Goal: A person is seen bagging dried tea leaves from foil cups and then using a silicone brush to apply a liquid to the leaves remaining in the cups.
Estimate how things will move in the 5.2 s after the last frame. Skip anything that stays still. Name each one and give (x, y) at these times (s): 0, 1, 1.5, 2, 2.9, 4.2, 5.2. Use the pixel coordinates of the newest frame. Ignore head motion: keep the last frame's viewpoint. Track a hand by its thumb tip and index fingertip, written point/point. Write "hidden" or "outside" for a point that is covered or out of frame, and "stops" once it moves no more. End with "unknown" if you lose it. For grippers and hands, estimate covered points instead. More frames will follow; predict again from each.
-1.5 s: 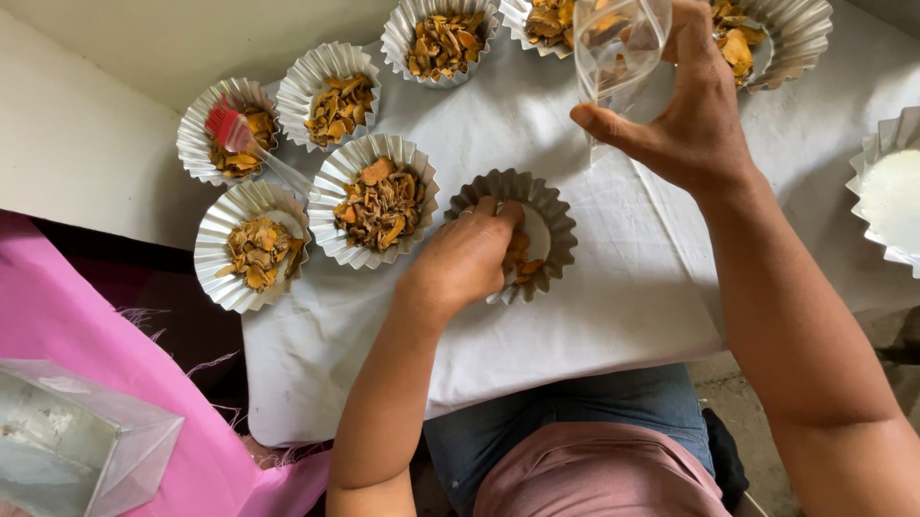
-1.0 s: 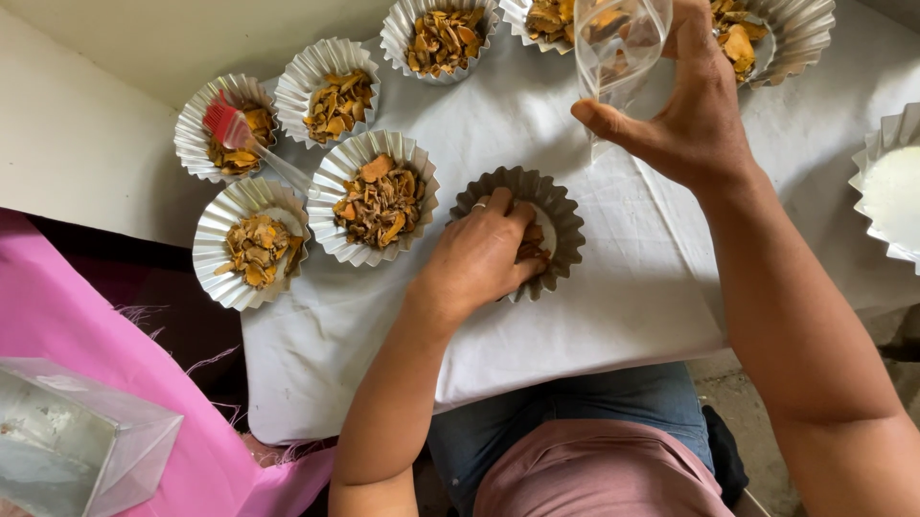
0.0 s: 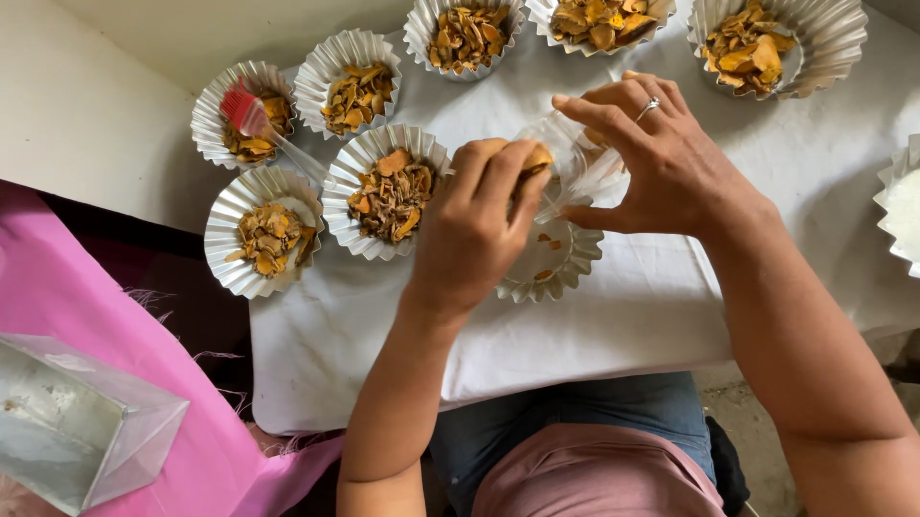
clear plastic zip bag: (575, 165) (612, 98) (605, 99) (607, 98) (595, 120) (592, 126) (594, 137)
handful of dried orange slices: (535, 157) (607, 105) (602, 108) (603, 109) (589, 132) (585, 137) (578, 146)
left hand: (543, 173)/(529, 140) (535, 250)/(553, 243) (546, 257)/(561, 244) (562, 256)/(548, 232) (518, 189)/(515, 186) (520, 253)/(527, 241) (522, 158)/(518, 170)
right hand: (573, 210)/(562, 104) (577, 153)/(637, 28) (574, 156)/(629, 34) (576, 156)/(630, 32) (573, 183)/(613, 53) (571, 187)/(605, 59) (567, 193)/(599, 69)

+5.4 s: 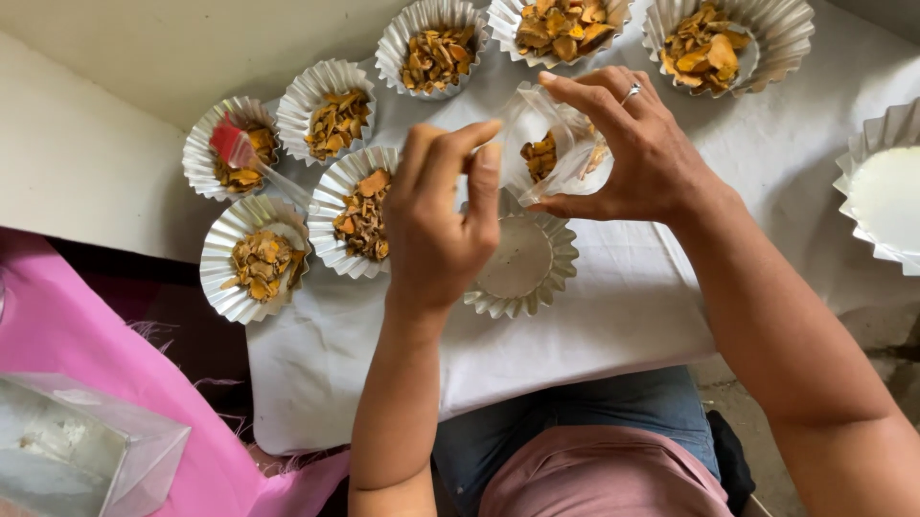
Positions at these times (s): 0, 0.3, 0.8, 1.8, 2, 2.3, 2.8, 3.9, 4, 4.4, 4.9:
clear plastic zip bag: (553, 146) (605, 102) (596, 91) (587, 169) (563, 208) (565, 239) (565, 239) (558, 248) (554, 249) (576, 238) (576, 232)
handful of dried orange slices: (540, 157) (607, 137) (599, 161) (583, 209) (568, 252) (573, 272) (572, 270) (559, 281) (557, 282) (579, 274) (577, 264)
left hand: (488, 151)/(493, 127) (555, 207)/(521, 124) (553, 187)/(536, 131) (545, 211)/(555, 177) (542, 201)/(524, 173) (534, 214)/(528, 225) (539, 196)/(534, 224) (536, 195)/(532, 216) (534, 194)/(526, 221) (520, 185)/(525, 206) (515, 192)/(488, 231)
right hand: (535, 204)/(549, 82) (574, 145)/(617, 29) (555, 128)/(615, 38) (624, 130)/(587, 105) (568, 169)/(552, 165) (554, 183)/(547, 198) (554, 184)/(551, 203) (536, 185)/(554, 222) (535, 185)/(547, 223) (578, 154)/(546, 177) (587, 155)/(558, 174)

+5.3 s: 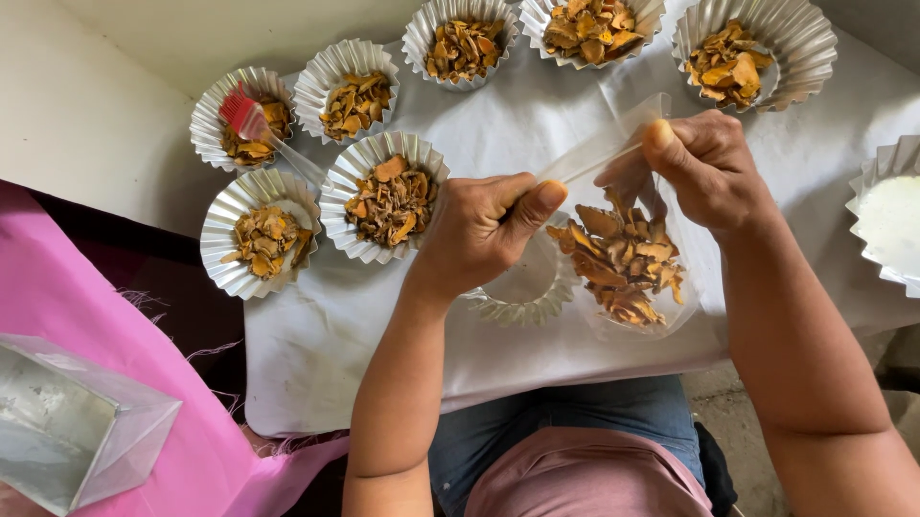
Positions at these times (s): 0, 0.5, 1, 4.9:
clear plastic zip bag: (618, 230) (612, 218) (568, 123) hidden
handful of dried orange slices: (620, 261) (612, 255) (587, 158) hidden
left hand: (556, 196)/(514, 229) (560, 203)/(504, 234) (468, 159)/(483, 195) (414, 204)/(418, 202)
right hand: (650, 129)/(603, 177) (655, 129)/(612, 158) (628, 184)/(600, 150) (752, 119)/(773, 92)

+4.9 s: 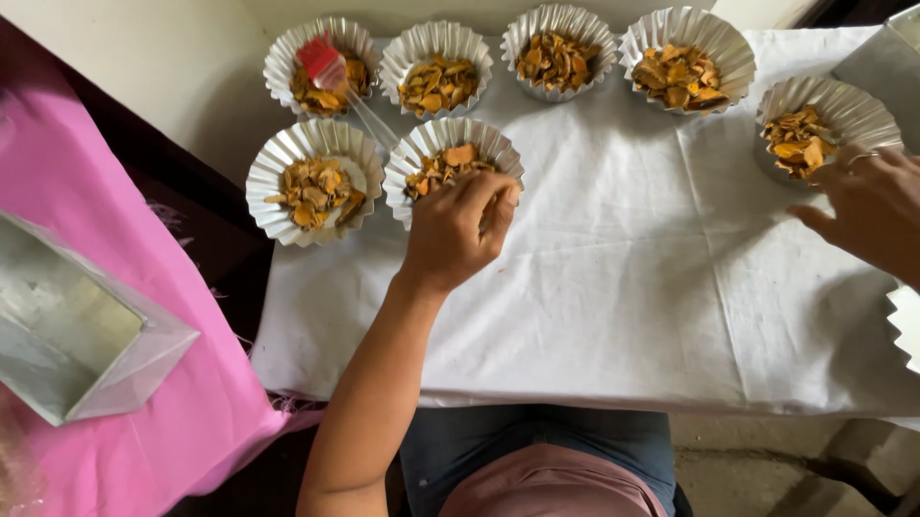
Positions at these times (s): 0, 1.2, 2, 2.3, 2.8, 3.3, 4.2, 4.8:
fluted metal cup with dried slices: (825, 129) (622, 161) (599, 169) stops
large fluted metal cup: (907, 326) (907, 326) (767, 173) (788, 175) stops
red silicone brush with clear handle: (354, 101) (354, 101) (354, 101) (354, 101) (368, 98) (386, 30) (568, 109) (488, 134)
left hand: (508, 195)/(511, 194) (557, 200)/(574, 187) (543, 201)/(544, 191) (502, 176)/(518, 143) (368, 123)/(375, 92) (380, 31)/(369, 21) (597, 151)/(590, 127) (542, 133)/(547, 108)
right hand: (796, 201)/(821, 183) (836, 363)/(900, 307) (727, 236)/(725, 225) (699, 231)/(706, 186) (680, 207)/(690, 192) (675, 208)/(681, 193) (596, 205)/(603, 172) (629, 177)/(632, 115)

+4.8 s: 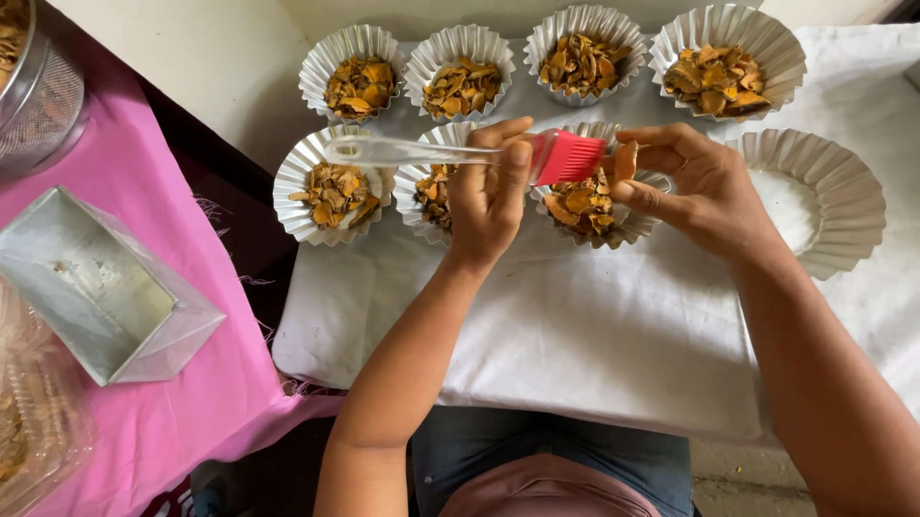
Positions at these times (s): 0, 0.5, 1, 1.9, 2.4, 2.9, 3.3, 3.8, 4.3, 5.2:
red silicone brush with clear handle: (467, 154) (467, 163) (493, 161) (474, 201) (478, 184) (477, 184) (474, 179) (511, 197) (481, 175) (477, 187)
round dried orange slice: (625, 161) (612, 172) (755, 186) (746, 209) stops
small dried orange slice: hidden hidden hidden (610, 184) (792, 176) (783, 242) stops
dried orange slice: hidden hidden hidden hidden hidden hidden hidden (629, 169) (788, 191) (772, 210)
left hand: (519, 154)/(528, 129) (525, 151)/(537, 136) (542, 160)/(546, 145) (535, 181)/(542, 157) (528, 166)/(531, 143) (531, 163)/(534, 145) (531, 160)/(534, 142) (560, 177)/(569, 160) (534, 158)/(537, 140) (532, 167)/(542, 144)
right hand: (613, 197)/(620, 134) (607, 212)/(607, 153) (732, 212)/(751, 177) (615, 170)/(604, 168) (781, 173)/(804, 184) (574, 232)/(558, 222) (565, 224)/(567, 215) (634, 150)/(626, 157) (786, 162)/(809, 176) (616, 179)/(619, 171)

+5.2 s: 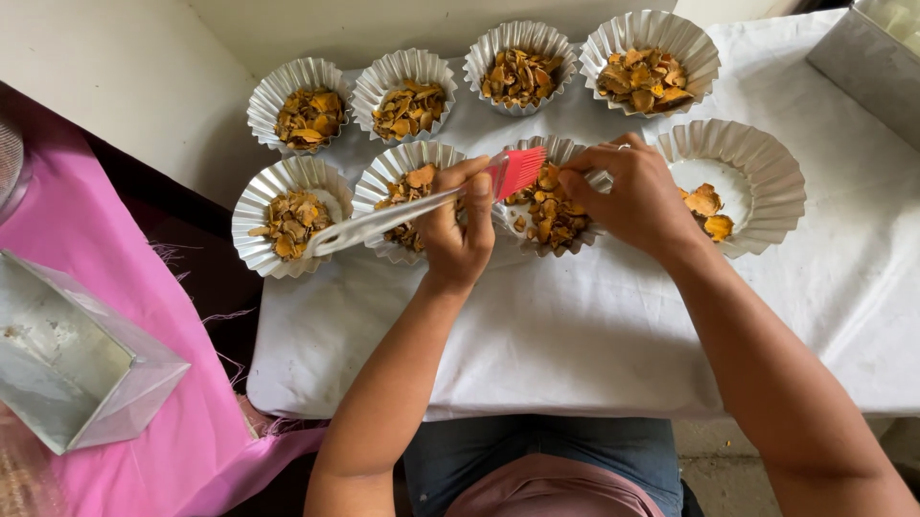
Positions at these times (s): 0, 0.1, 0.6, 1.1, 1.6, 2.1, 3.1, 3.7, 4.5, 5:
red silicone brush with clear handle: (428, 205) (443, 210) (463, 204) (449, 200) (451, 206) (451, 205) (439, 203) (458, 195) (446, 196) (450, 202)
dried orange slice: (553, 175) (567, 175) (621, 129) (660, 168) (699, 207) (699, 207) (699, 207) (699, 207) (699, 207) hidden
dried orange slice: hidden hidden hidden hidden hidden hidden (568, 160) (713, 157) (744, 208) (744, 208)
left hand: (479, 180)/(486, 158) (490, 187)/(501, 166) (506, 189)/(510, 166) (496, 182)/(500, 162) (502, 183)/(505, 163) (500, 183)/(504, 163) (491, 184)/(500, 170) (508, 183)/(511, 163) (500, 177)/(502, 157) (492, 181)/(505, 166)
right hand: (565, 182)/(567, 174) (561, 171)/(561, 176) (621, 133)/(626, 139) (611, 187)/(601, 168) (541, 219)/(547, 210) (544, 215)/(545, 189) (572, 149)/(569, 152) (719, 159)/(716, 156) (541, 227)/(551, 223) (574, 173)/(569, 160)

